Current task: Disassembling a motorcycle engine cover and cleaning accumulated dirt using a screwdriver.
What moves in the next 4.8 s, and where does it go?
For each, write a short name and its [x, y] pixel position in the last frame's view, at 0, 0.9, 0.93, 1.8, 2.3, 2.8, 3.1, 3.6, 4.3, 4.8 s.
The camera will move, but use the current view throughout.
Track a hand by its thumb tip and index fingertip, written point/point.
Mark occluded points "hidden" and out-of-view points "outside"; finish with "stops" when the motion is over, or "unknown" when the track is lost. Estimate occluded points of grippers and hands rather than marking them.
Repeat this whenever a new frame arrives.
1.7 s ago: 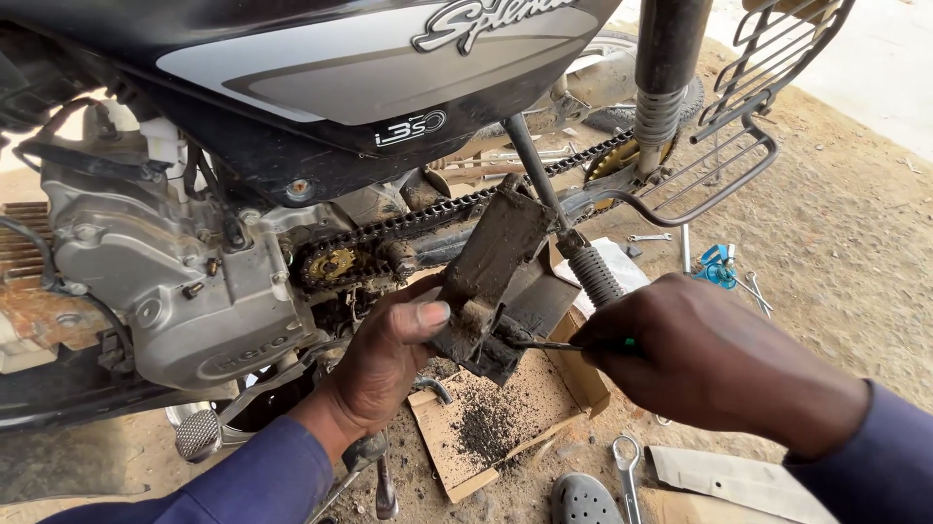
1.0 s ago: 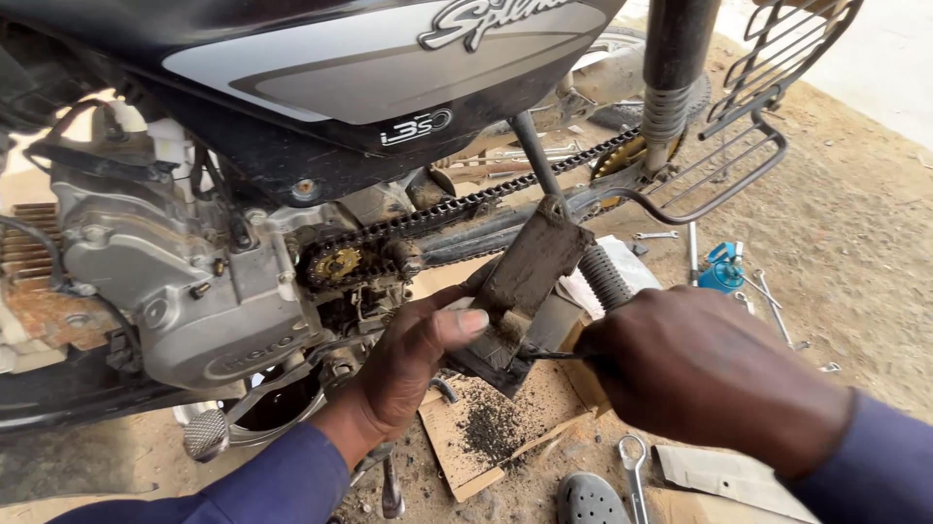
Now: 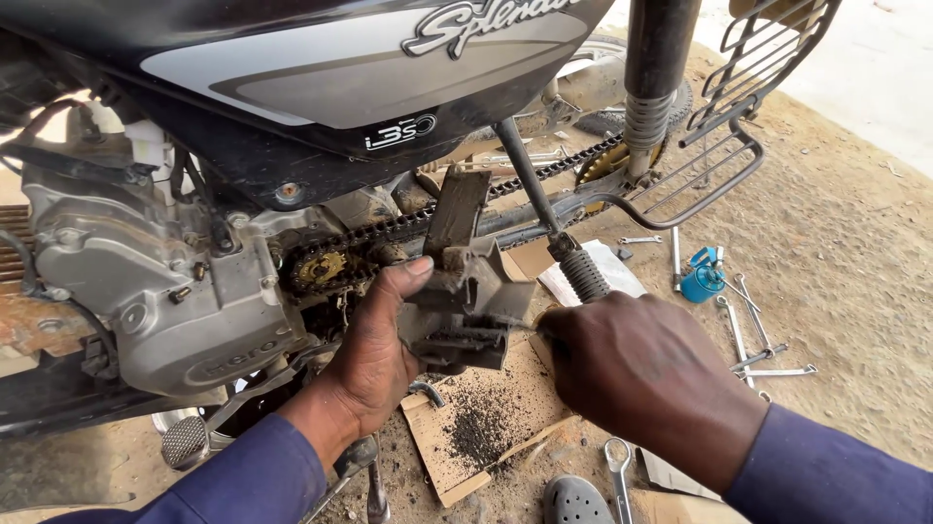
grimy gray metal engine sprocket cover: [465, 285] [470, 294] [472, 296] [468, 299] [476, 303] [498, 308] [478, 301] [488, 308] [474, 314] [482, 324]
green-handled screwdriver: [525, 326] [537, 336] [539, 338] [539, 343] [555, 335] [529, 349] [547, 337] [569, 292] [602, 263] [622, 240]
left hand: [426, 277]/[470, 295] [420, 293]/[455, 298] [420, 296]/[452, 295] [403, 293]/[449, 300] [405, 298]/[444, 298] [445, 314]/[488, 320] [416, 298]/[465, 300] [421, 297]/[473, 308] [440, 292]/[474, 321] [412, 259]/[469, 310]
right hand: [572, 336]/[579, 360] [590, 344]/[572, 350] [589, 345]/[568, 349] [587, 356]/[582, 368] [592, 335]/[579, 349] [592, 352]/[594, 370] [597, 337]/[588, 348] [602, 306]/[586, 298] [643, 278]/[615, 257] [644, 259]/[637, 247]

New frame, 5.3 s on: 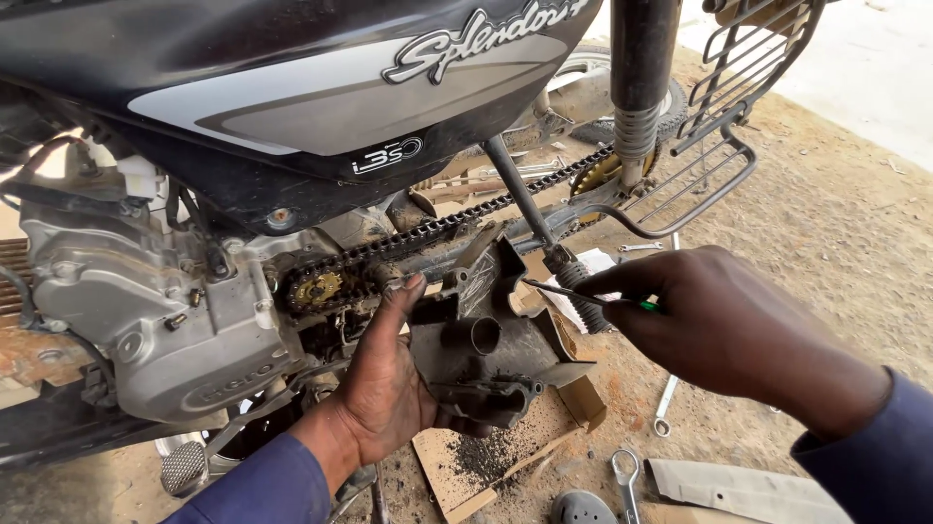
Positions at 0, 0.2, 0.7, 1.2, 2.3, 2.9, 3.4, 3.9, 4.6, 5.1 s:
grimy gray metal engine sprocket cover: [484, 335] [507, 343] [489, 332] [469, 296] [446, 302] [449, 301] [442, 301] [454, 312] [440, 300] [434, 291]
green-handled screwdriver: [589, 298] [544, 283] [522, 314] [599, 343] [469, 360] [472, 353] [456, 349] [475, 379] [544, 331] [568, 328]
left hand: [408, 275]/[492, 324] [426, 287]/[507, 334] [420, 284]/[486, 311] [430, 310]/[471, 307] [392, 283]/[462, 285] [396, 279]/[472, 286] [393, 278]/[456, 283] [384, 275]/[468, 275] [399, 266]/[466, 277] [416, 276]/[465, 284]
right hand: [603, 310]/[587, 299] [590, 315]/[556, 301] [554, 317]/[553, 318] [645, 376]/[620, 341] [501, 403]/[486, 378] [516, 410]/[495, 369] [505, 423]/[483, 377] [501, 448]/[472, 391] [589, 390]/[562, 350] [627, 372]/[608, 341]

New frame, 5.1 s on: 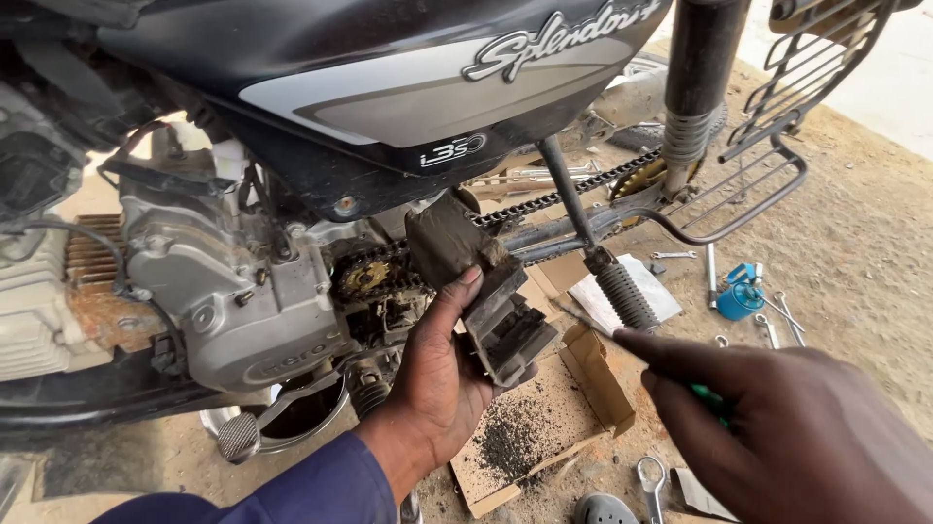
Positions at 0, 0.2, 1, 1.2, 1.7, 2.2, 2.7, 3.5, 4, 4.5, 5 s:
grimy gray metal engine sprocket cover: [481, 291] [481, 281] [502, 287] [505, 290] [497, 287] [500, 290] [492, 289] [501, 299] [515, 300] [529, 289] [561, 292]
green-handled screwdriver: [611, 335] [604, 352] [561, 381] [564, 375] [561, 375] [555, 377] [552, 384] [544, 381] [618, 367] [687, 312] [680, 292]
left hand: [468, 275]/[509, 286] [483, 286]/[513, 293] [530, 327]/[501, 286] [534, 329]/[497, 286] [524, 322]/[496, 281] [526, 325]/[498, 282] [522, 324]/[498, 282] [519, 331]/[513, 293] [537, 343]/[500, 276] [533, 360]/[483, 245] [535, 367]/[509, 254]
right hand: [672, 382]/[651, 350] [658, 405]/[630, 369] [598, 408]/[579, 389] [599, 403]/[584, 385] [601, 400]/[582, 388] [593, 397]/[579, 386] [591, 401]/[577, 389] [589, 411]/[570, 415] [666, 379]/[646, 388] [732, 332]/[706, 330] [712, 321]/[714, 308]

